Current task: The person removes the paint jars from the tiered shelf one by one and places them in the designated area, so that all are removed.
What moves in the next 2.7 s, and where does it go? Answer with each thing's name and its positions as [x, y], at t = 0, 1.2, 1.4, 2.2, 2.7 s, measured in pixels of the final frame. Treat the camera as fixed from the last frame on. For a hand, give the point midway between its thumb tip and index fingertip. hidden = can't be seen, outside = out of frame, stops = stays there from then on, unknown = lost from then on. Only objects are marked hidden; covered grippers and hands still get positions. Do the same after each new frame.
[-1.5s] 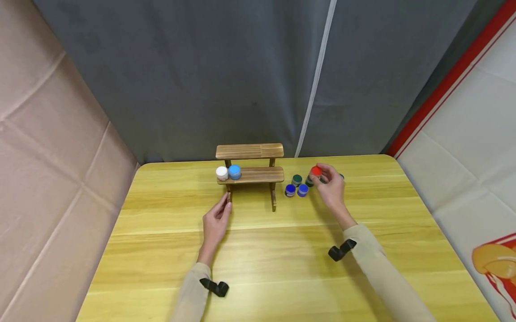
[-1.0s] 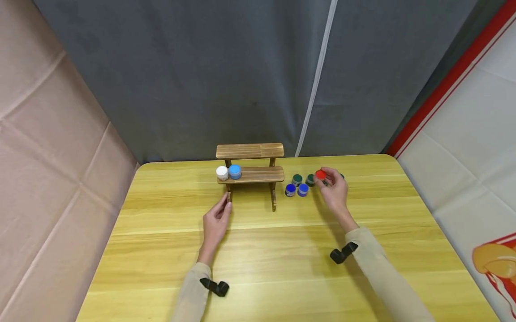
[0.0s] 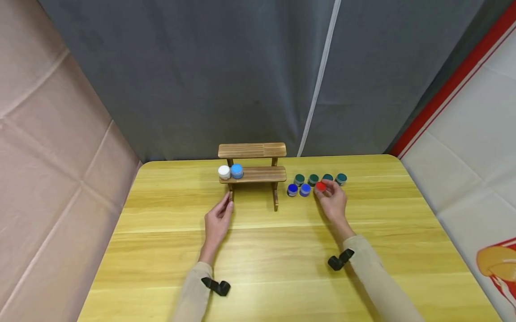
right hand: [321, 186] [320, 183] [321, 179] [305, 165] [291, 162]

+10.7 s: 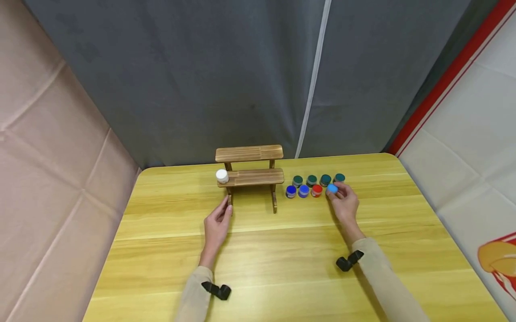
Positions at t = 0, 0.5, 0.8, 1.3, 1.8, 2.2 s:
right hand: [333, 188] [333, 188] [334, 185] [326, 175] [307, 174] [289, 176]

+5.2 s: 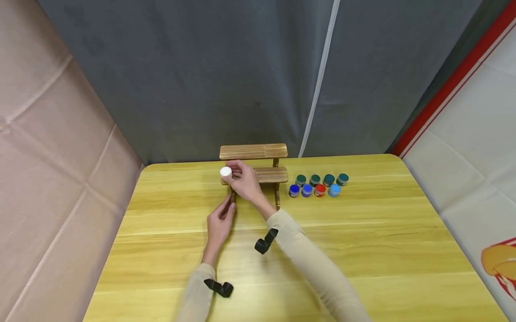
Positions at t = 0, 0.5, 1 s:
white paint jar: [226, 174] [233, 172] [240, 172]
right hand: [223, 171] [230, 169] [238, 169]

